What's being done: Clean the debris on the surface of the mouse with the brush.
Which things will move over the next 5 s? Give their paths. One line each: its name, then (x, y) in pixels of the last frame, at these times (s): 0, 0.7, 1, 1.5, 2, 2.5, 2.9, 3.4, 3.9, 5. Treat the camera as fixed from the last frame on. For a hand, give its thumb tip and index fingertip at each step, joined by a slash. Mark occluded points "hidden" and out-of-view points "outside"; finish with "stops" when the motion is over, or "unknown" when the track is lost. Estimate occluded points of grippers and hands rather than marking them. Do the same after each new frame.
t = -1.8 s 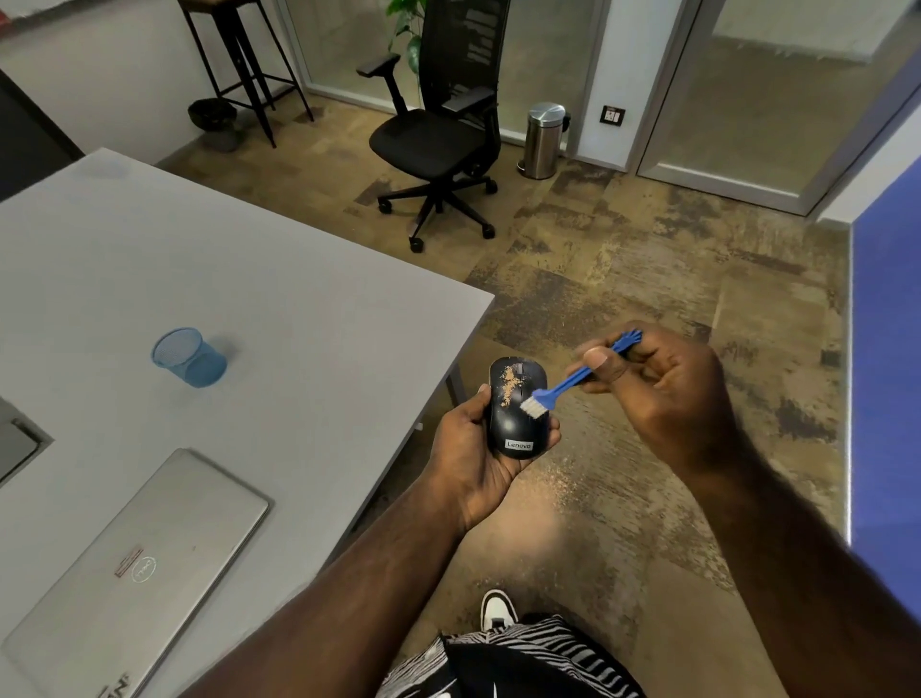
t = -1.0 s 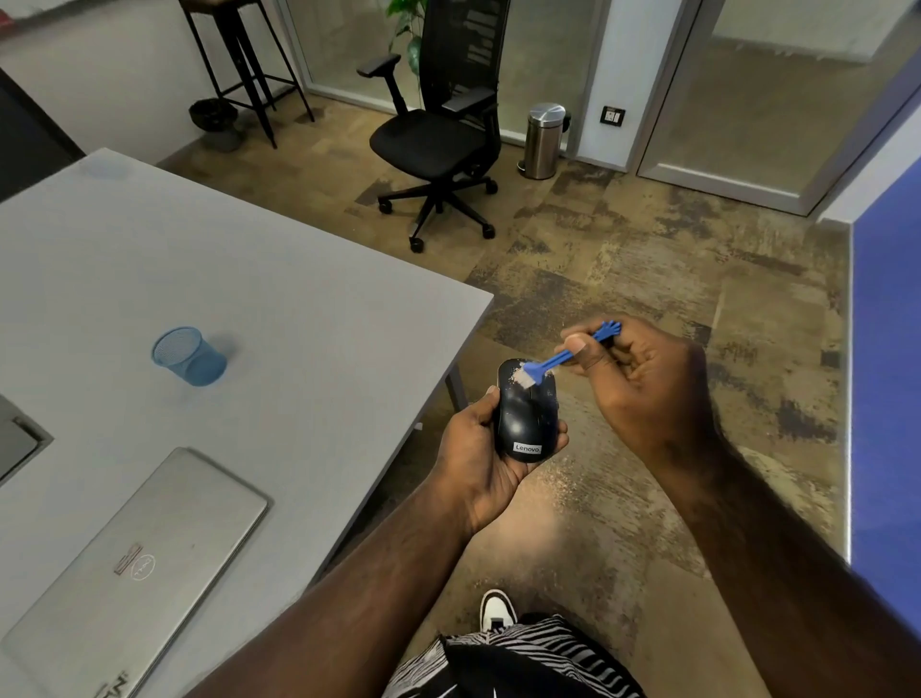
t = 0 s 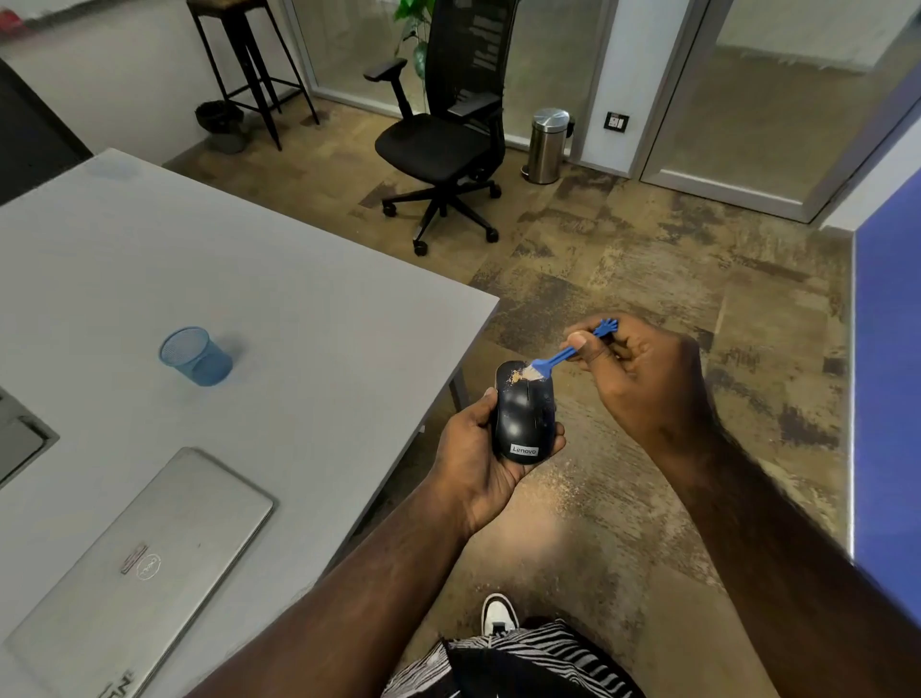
black Lenovo wireless mouse: (524, 413) (522, 416) (520, 406) (520, 407) (518, 408) (512, 403) (509, 400) (526, 408) stops
small blue brush with white bristles: (570, 351) (581, 352) (575, 346) (583, 335) (584, 357) (581, 393) (576, 389) (570, 341) (580, 348) (561, 330)
left hand: (496, 393)/(539, 400) (494, 395)/(538, 400) (491, 388)/(535, 393) (491, 389)/(534, 394) (490, 392)/(532, 394) (486, 387)/(527, 384) (484, 384)/(524, 381) (497, 390)/(545, 397) stops
right hand: (582, 327)/(573, 320) (590, 324)/(582, 320) (588, 321)/(577, 316) (596, 318)/(587, 311) (597, 333)/(584, 328) (594, 359)/(581, 358) (585, 365)/(575, 360) (583, 321)/(572, 315) (587, 321)/(581, 319) (571, 314)/(560, 305)

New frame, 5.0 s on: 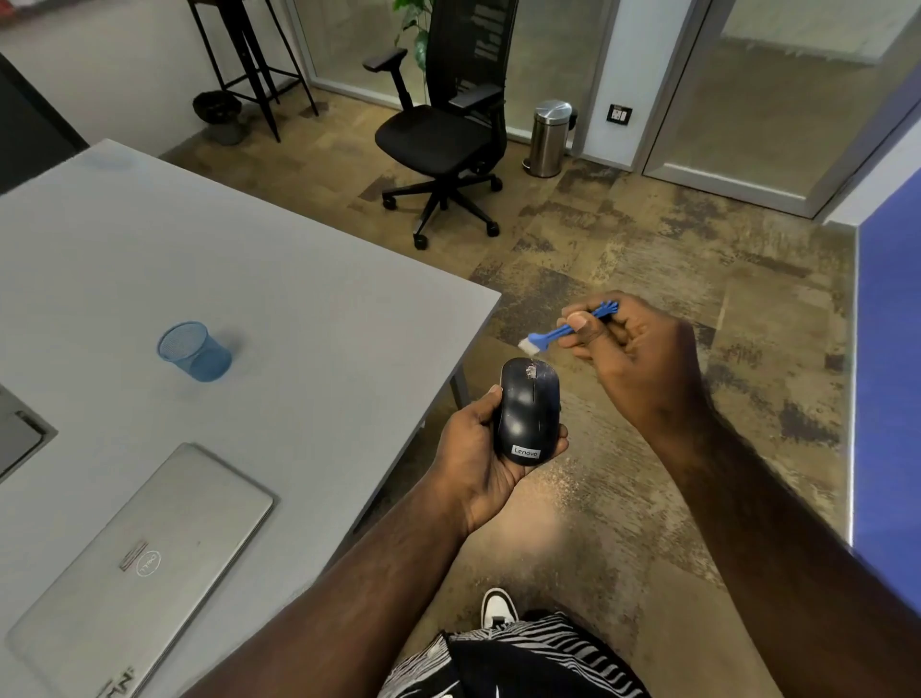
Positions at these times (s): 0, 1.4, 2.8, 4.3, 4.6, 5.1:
black Lenovo wireless mouse: (528, 412) (530, 414) (518, 408) (513, 401) (517, 403) (519, 406)
small blue brush with white bristles: (567, 328) (570, 344) (585, 365) (559, 369) (538, 350) (536, 379)
left hand: (504, 389)/(542, 396) (505, 393)/(543, 398) (491, 389)/(536, 393) (485, 383)/(526, 384) (491, 381)/(527, 383) (491, 385)/(534, 386)
right hand: (577, 313)/(566, 303) (577, 318)/(568, 317) (590, 329)/(579, 332) (570, 348)/(555, 338) (547, 337)/(535, 328) (535, 356)/(530, 359)

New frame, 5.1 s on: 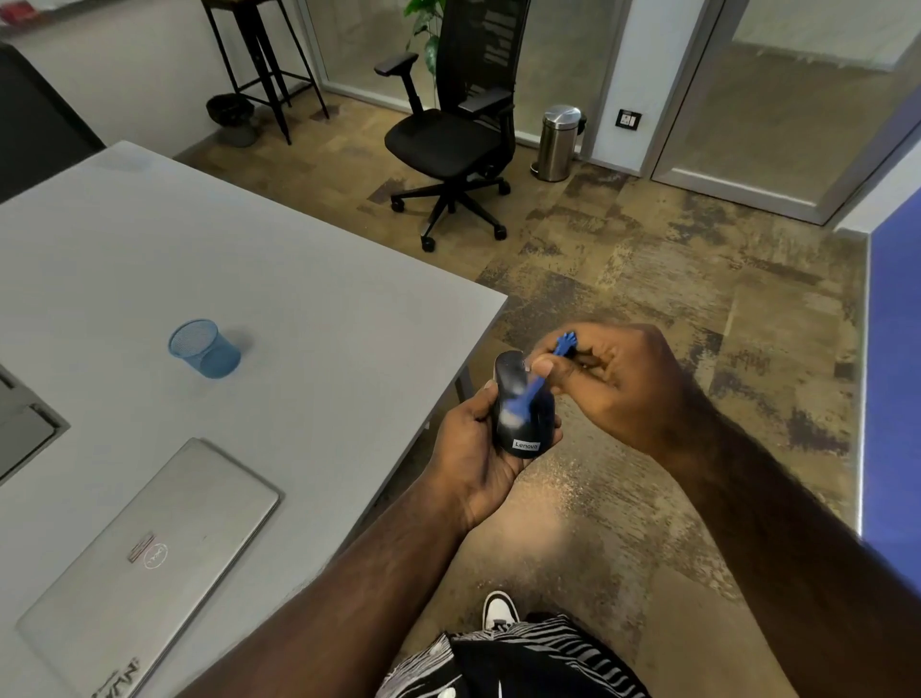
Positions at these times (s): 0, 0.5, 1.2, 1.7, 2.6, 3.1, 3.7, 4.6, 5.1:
black Lenovo wireless mouse: (524, 406) (515, 395) (507, 391) (506, 394) (532, 416) (527, 410) (523, 406) (518, 401) (514, 395)
small blue brush with white bristles: (541, 379) (571, 381) (536, 392) (565, 379) (547, 353) (577, 353) (571, 345) (589, 359) (580, 370)
left hand: (497, 384)/(539, 386) (488, 377)/(530, 375) (477, 377)/(520, 371) (480, 379)/(520, 377) (509, 393)/(542, 393) (504, 389)/(546, 395) (502, 384)/(541, 389) (490, 384)/(538, 391) (485, 381)/(536, 382)
right hand: (540, 356)/(535, 358) (575, 360)/(566, 350) (547, 386)/(536, 371) (579, 364)/(570, 357) (558, 332)/(550, 327) (586, 326)/(575, 312) (581, 317)/(569, 305) (598, 325)/(585, 328) (589, 346)/(578, 337)

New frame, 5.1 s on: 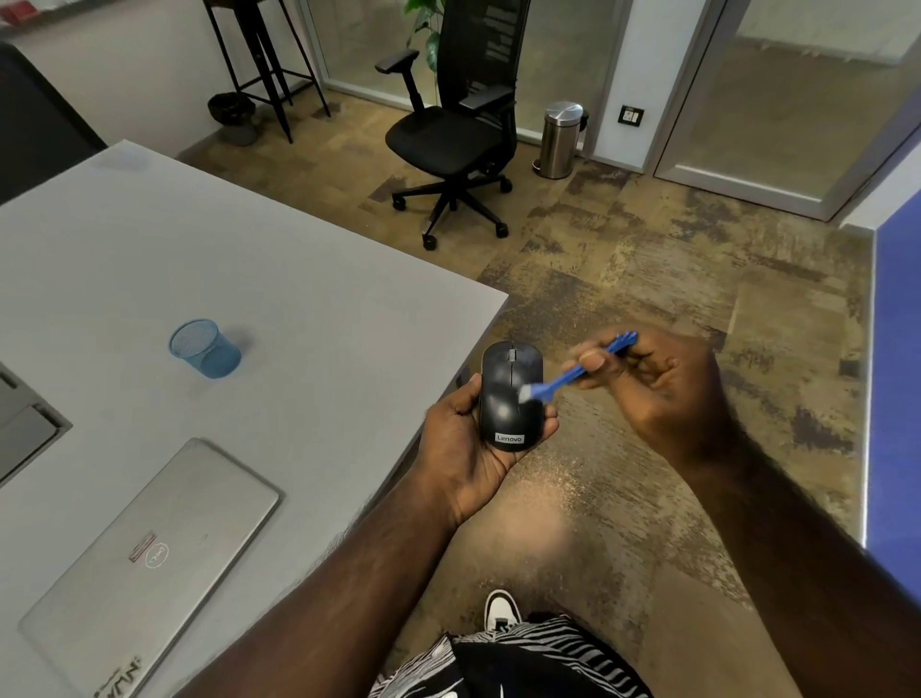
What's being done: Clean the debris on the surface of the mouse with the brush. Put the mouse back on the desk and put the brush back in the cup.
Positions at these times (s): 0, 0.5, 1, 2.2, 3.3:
black Lenovo wireless mouse: (512, 396) (515, 400) (503, 399) (296, 391) (292, 408)
small blue brush with white bristles: (577, 371) (566, 353) (535, 341) (315, 357) (305, 383)
left hand: (482, 382)/(534, 382) (486, 383)/(539, 389) (478, 382)/(518, 381) (287, 393)/(291, 389) (275, 407)/(275, 420)
right hand: (586, 347)/(576, 338) (580, 338)/(568, 323) (547, 326)/(537, 317) (323, 366)/(311, 370) (310, 388)/(309, 395)

